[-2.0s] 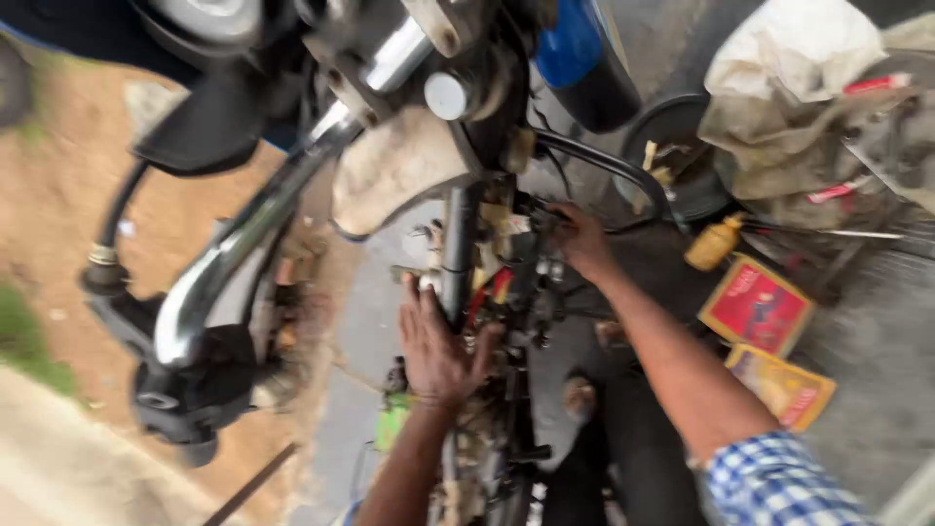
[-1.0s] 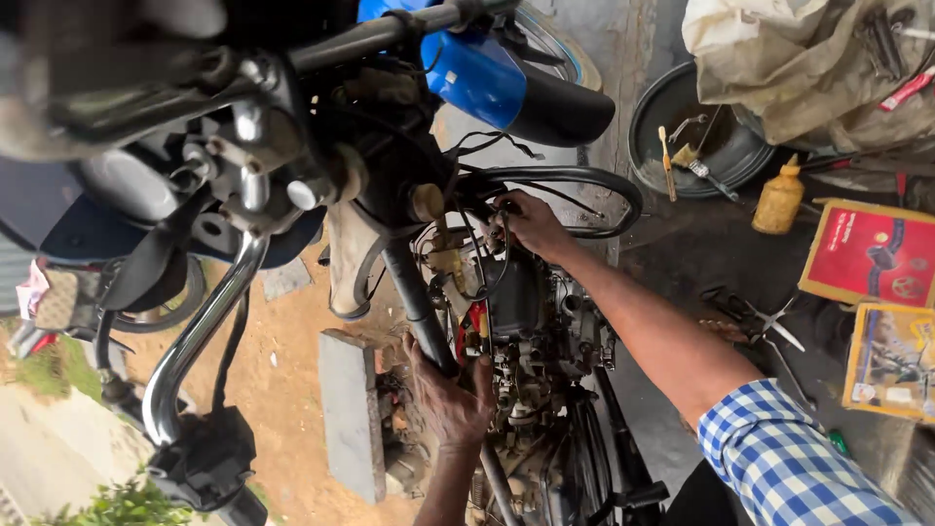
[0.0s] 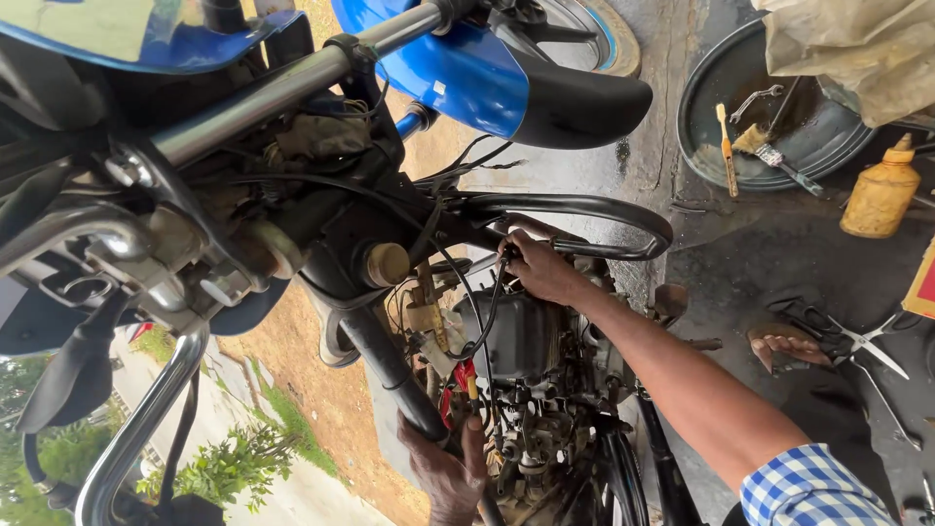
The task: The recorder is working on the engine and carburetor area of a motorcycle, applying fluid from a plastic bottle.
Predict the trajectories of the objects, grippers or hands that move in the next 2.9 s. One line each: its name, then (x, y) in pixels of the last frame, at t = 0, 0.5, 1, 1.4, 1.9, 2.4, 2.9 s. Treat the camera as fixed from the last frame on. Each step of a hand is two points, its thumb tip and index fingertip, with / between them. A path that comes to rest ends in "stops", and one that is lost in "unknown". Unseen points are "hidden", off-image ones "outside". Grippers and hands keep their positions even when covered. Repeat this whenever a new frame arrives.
metal kick-start lever: hidden hidden hidden hidden hidden (624, 401) (561, 462)
right hand: (511, 260)/(504, 248) (510, 259)/(506, 250) (502, 272)/(497, 253) (506, 278)/(501, 265) (510, 279)/(498, 270) (649, 335)/(632, 312) (717, 439)/(716, 428)

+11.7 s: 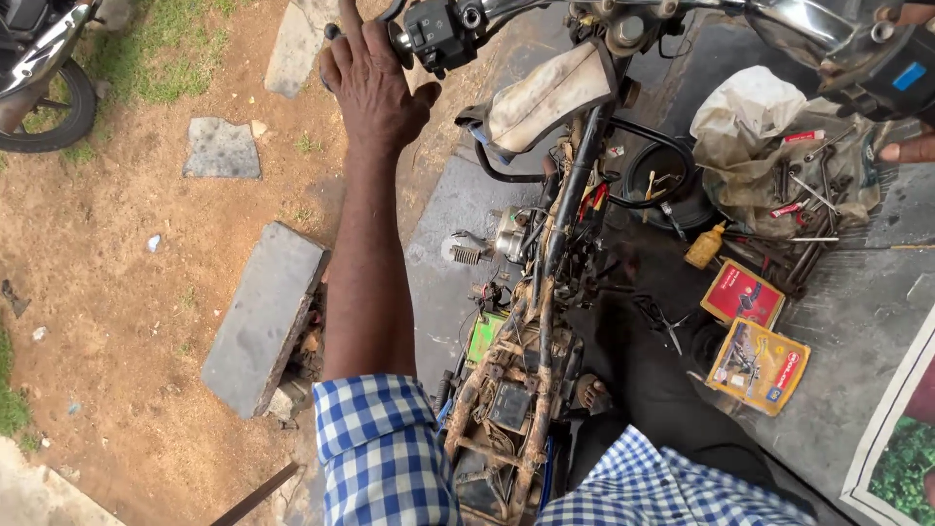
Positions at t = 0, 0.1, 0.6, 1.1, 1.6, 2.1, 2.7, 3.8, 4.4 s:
chrome motorcycle handlebar: (625, 4) (644, 9) (622, 12) (624, 17) outside (620, 0) (626, 4) (624, 7) hidden
left hand: (436, 92)/(388, 34) (433, 86)/(384, 24) (419, 93)/(373, 30) (425, 95)/(375, 44) (416, 103)/(377, 62) (405, 93)/(376, 72) (399, 105)/(374, 97) stops
right hand: (880, 149)/(874, 125) (856, 148)/(851, 129) (850, 155)/(846, 144) (857, 127)/(898, 77) (849, 124)/(891, 104) (856, 124)/(860, 70) (889, 114)/(871, 122) (867, 110)/(909, 78) (892, 133)/(907, 127)

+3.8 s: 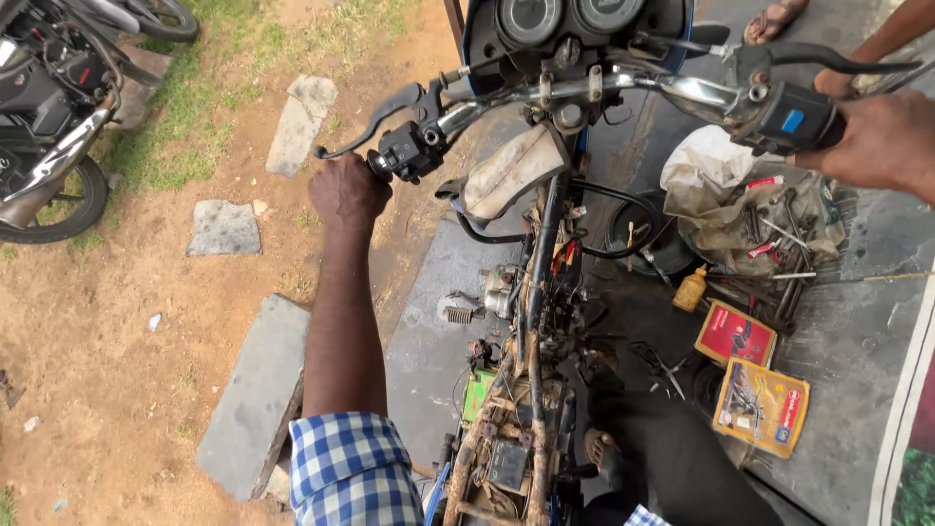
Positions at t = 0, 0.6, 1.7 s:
right hand: (800, 156)/(830, 127) (834, 171)/(848, 164) (796, 173)/(801, 130)

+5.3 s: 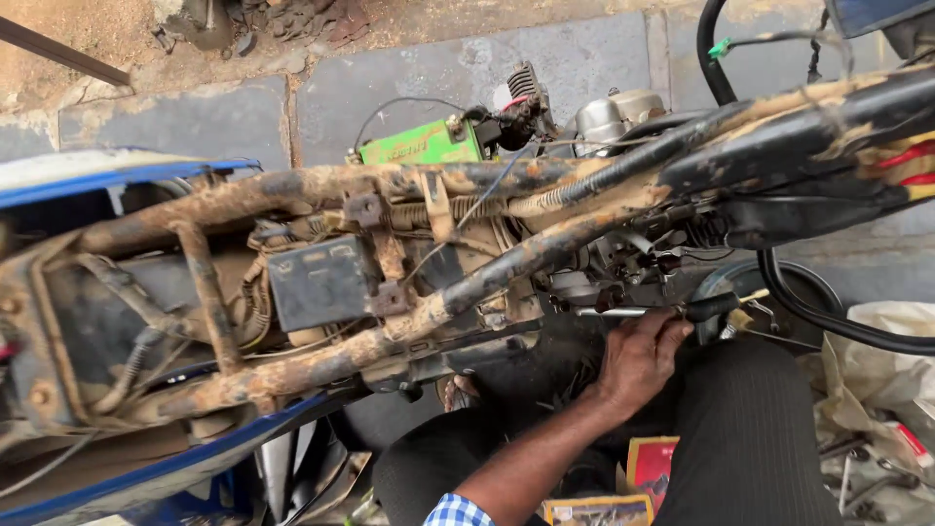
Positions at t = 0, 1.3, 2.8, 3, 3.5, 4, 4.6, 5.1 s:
yellow plastic squeeze bottle: (712, 422) (712, 422) (827, 392) (796, 377) (799, 387) (822, 396) stops
metal kick-start lever: (650, 310) (638, 338) stops
left hand: (686, 328)/(676, 312) (549, 193)/(549, 176) (614, 267)/(605, 243) (621, 270)/(612, 245) (627, 277)/(619, 253) (628, 278)/(617, 261) stops

